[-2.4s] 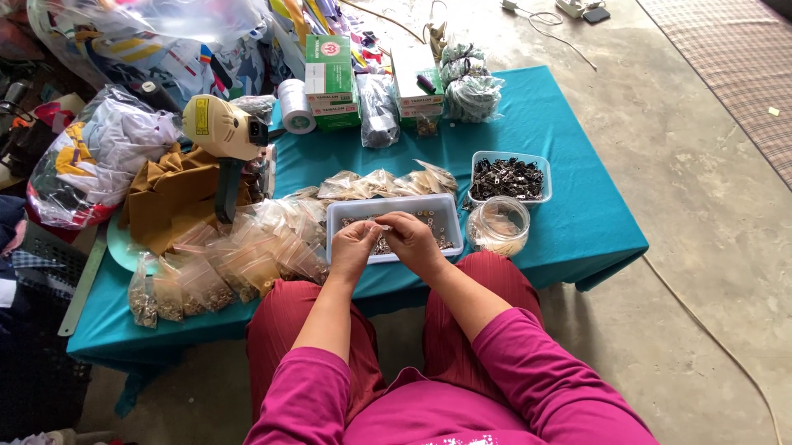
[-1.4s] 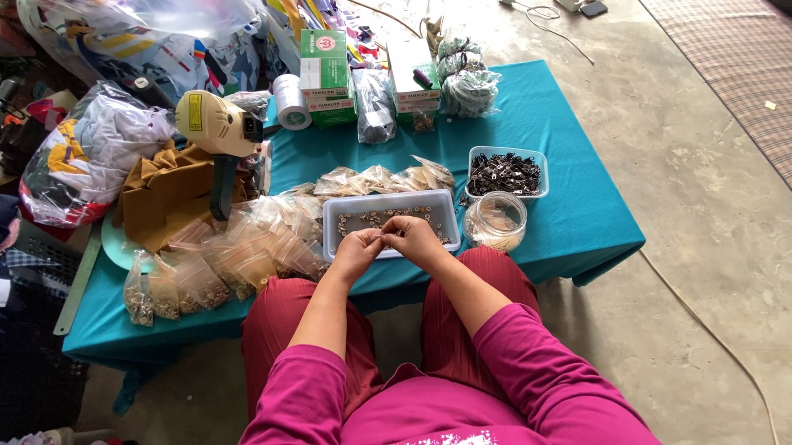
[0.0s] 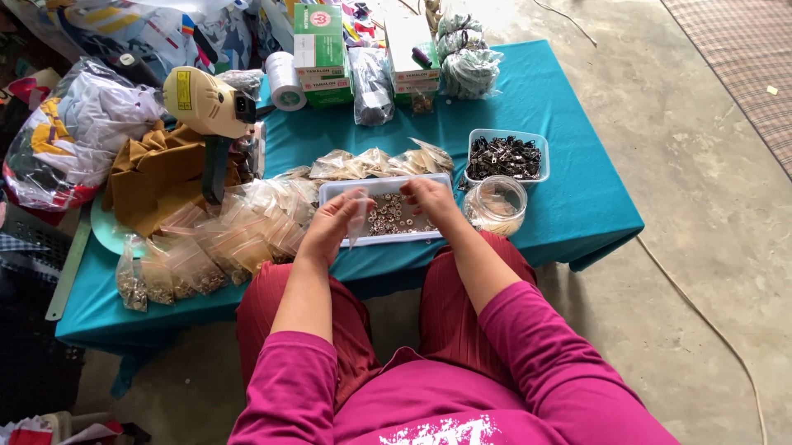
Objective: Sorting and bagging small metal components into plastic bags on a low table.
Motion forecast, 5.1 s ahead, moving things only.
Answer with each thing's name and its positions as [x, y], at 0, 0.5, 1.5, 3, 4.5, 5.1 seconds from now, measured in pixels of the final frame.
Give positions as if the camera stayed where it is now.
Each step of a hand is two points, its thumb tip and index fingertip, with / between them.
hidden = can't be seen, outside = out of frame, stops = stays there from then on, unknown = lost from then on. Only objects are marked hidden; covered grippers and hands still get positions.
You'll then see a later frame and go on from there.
small clear zip bag: [356, 219] [348, 220] [351, 212] [352, 200] [365, 207] [365, 207]
left hand: [358, 201]/[361, 188] [346, 195]/[351, 194] [353, 196]/[349, 184] [368, 205]/[351, 182] [378, 217]/[367, 192] [377, 216]/[368, 194]
right hand: [410, 179]/[403, 186] [361, 223]/[371, 237] [379, 233]/[385, 220] [383, 184]/[388, 179] [382, 204]/[374, 187] [380, 204]/[371, 187]

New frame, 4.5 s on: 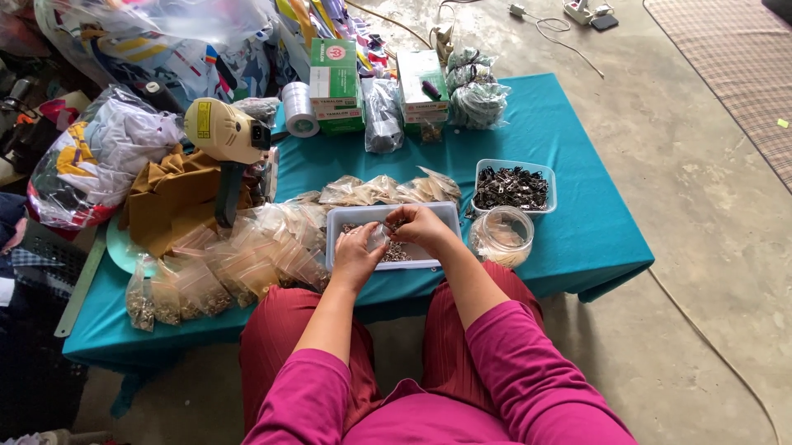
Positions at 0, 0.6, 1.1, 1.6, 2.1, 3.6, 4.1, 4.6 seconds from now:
small clear zip bag: [376, 236] [376, 237] [376, 236] [375, 235] [375, 235] [369, 231] [345, 204] [354, 228]
left hand: [388, 246]/[378, 222] [387, 246]/[379, 224] [387, 245]/[379, 223] [387, 242]/[377, 223] [386, 243]/[376, 223] [379, 237]/[369, 219] [361, 205]/[344, 188] [368, 229]/[354, 211]
right hand: [393, 235]/[386, 217] [391, 235]/[383, 218] [388, 231]/[380, 217] [386, 229]/[379, 215] [392, 224]/[381, 218] [394, 225]/[387, 220] [367, 252]/[381, 259] [384, 258]/[403, 243]

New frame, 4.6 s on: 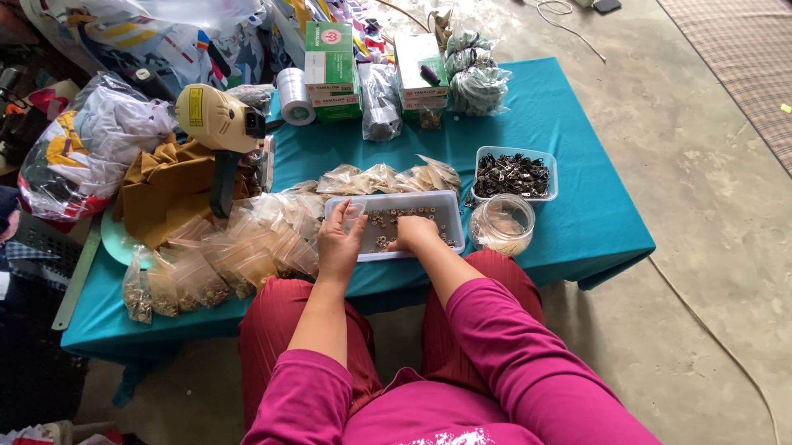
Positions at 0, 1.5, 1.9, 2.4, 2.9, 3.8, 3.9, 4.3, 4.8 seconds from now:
small clear zip bag: [353, 216] [363, 220] [368, 219] [376, 226] stops
left hand: [367, 217]/[352, 199] [374, 223]/[362, 206] [376, 226]/[366, 208] [386, 233]/[375, 212] stops
right hand: [383, 247]/[402, 231] [393, 218]/[387, 204] [402, 216]/[394, 197] [396, 216]/[388, 200] [391, 222]/[384, 206] [390, 222]/[379, 208] stops

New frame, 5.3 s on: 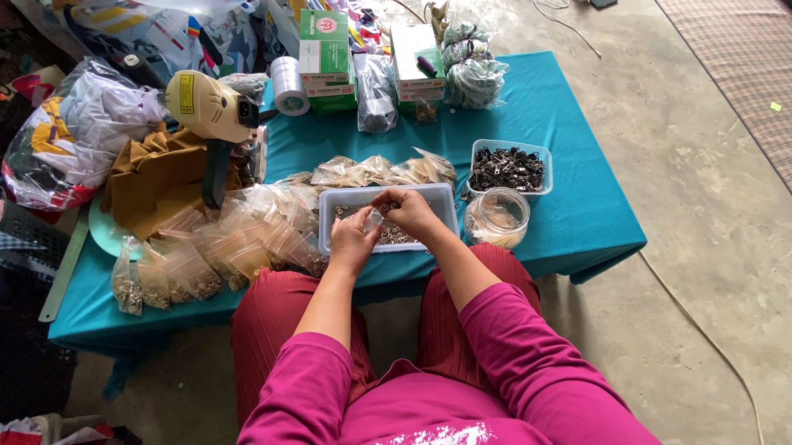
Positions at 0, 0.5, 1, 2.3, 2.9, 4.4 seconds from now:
small clear zip bag: [372, 221] [372, 220] [374, 219] [366, 213] [356, 215] [371, 219]
left hand: [383, 227]/[373, 207] [382, 227]/[373, 208] [381, 227]/[373, 208] [375, 218]/[365, 201] [354, 202]/[343, 189] [381, 227]/[372, 205]
right hand: [382, 212]/[370, 201] [385, 210]/[371, 202] [387, 210]/[364, 203] [389, 185]/[382, 183] [384, 242]/[381, 236] [382, 203]/[375, 192]

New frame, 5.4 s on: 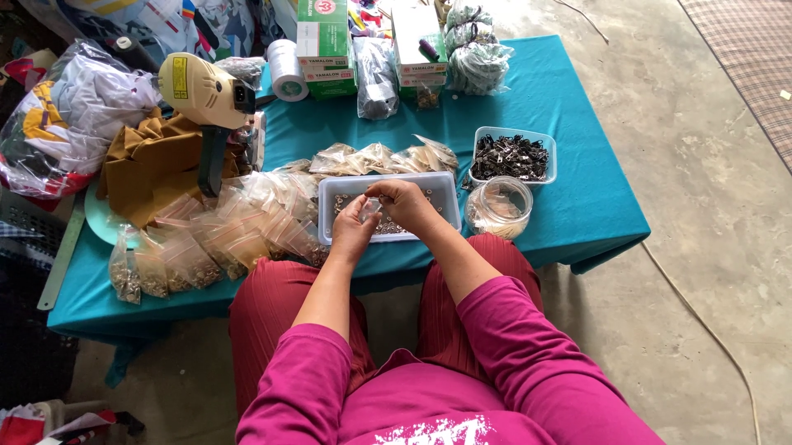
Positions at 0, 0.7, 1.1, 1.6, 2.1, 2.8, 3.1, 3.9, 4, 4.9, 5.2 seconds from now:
small clear zip bag: [369, 209] [370, 209] [377, 209] [375, 204] [377, 203] [410, 152] [416, 149] hidden hidden hidden hidden
small clear zip bag: hidden hidden hidden hidden hidden hidden hidden hidden hidden [395, 200] [384, 215]
left hand: [380, 217]/[372, 197] [379, 216]/[371, 195] [369, 205]/[363, 181] [385, 219]/[385, 201] [386, 216]/[384, 203] [392, 230]/[392, 212] [390, 229]/[389, 212] [376, 237]/[377, 222] [376, 239]/[377, 227] [392, 227]/[386, 201] [375, 215]/[380, 206]
right hand: [381, 197]/[364, 192] [383, 197]/[362, 191] [379, 188]/[366, 187] [377, 181]/[378, 180] [381, 197]/[381, 196] [405, 142]/[402, 140] [420, 143]/[416, 136] [489, 223]/[485, 203] [488, 219]/[484, 204] [412, 198]/[411, 199] [398, 223]/[397, 221]

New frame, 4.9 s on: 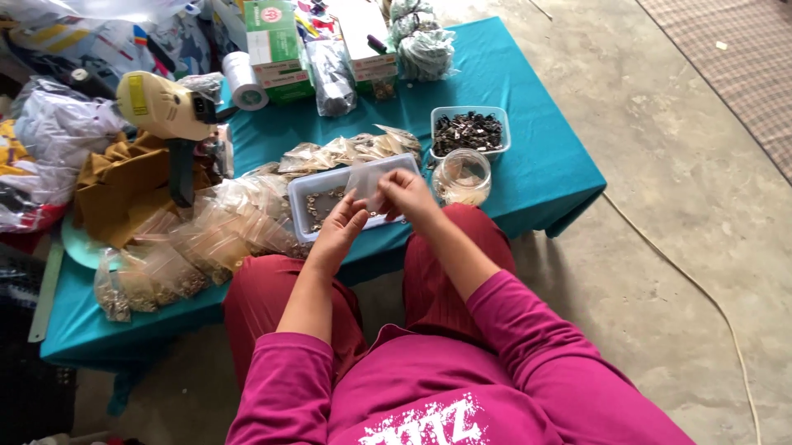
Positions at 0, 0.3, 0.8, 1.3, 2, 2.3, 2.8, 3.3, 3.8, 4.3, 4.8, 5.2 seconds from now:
small clear zip bag: [364, 187] [356, 203] [340, 202] [342, 203] [339, 194] [343, 194] [346, 189] [350, 182] [361, 189] [341, 199] [342, 196] [351, 199]
left hand: [365, 212]/[357, 190] [347, 203]/[351, 195] [328, 201]/[332, 197] [329, 202]/[332, 196] [319, 195]/[328, 188] [324, 191]/[330, 185] [322, 191]/[326, 186] [327, 191]/[329, 185] [363, 215]/[346, 177] [341, 189]/[344, 186] [349, 195]/[345, 202] [359, 208]/[353, 197]
right hand: [379, 182]/[379, 184] [372, 210]/[371, 209] [401, 224]/[404, 220] [404, 224]/[404, 223] [379, 207]/[389, 209] [351, 177]/[350, 183] [356, 181]/[356, 185] [367, 168]/[366, 174] [359, 177]/[364, 184] [362, 169]/[357, 172] [357, 173]/[356, 173] [351, 196]/[354, 193]

